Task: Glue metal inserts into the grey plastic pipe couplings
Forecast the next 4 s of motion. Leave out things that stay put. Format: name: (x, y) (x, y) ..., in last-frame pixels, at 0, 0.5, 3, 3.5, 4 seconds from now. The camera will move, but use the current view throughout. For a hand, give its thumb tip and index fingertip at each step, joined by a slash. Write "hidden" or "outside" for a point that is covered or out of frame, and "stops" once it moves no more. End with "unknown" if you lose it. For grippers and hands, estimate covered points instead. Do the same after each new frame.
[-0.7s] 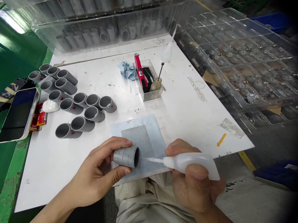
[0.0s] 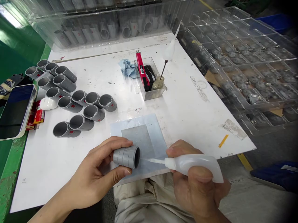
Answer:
white glue squeeze bottle: (194, 165) (196, 162) (190, 173) stops
right hand: (191, 162)/(172, 156) (203, 158)/(177, 153) (182, 176)/(166, 158) unknown

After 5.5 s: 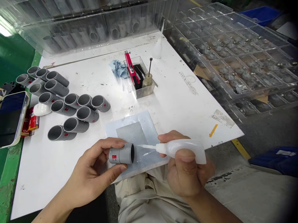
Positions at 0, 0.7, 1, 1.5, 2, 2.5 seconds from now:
white glue squeeze bottle: (181, 149) (179, 151) (184, 146) (181, 144) (177, 143) (179, 146)
left hand: (122, 161)/(122, 146) (122, 160)/(122, 146) (121, 162)/(118, 156) (122, 161)/(124, 143) stops
right hand: (181, 149)/(163, 142) (177, 149)/(161, 146) (188, 142)/(166, 144) (183, 141)/(162, 139) (177, 139)/(161, 140) (181, 140)/(163, 143)

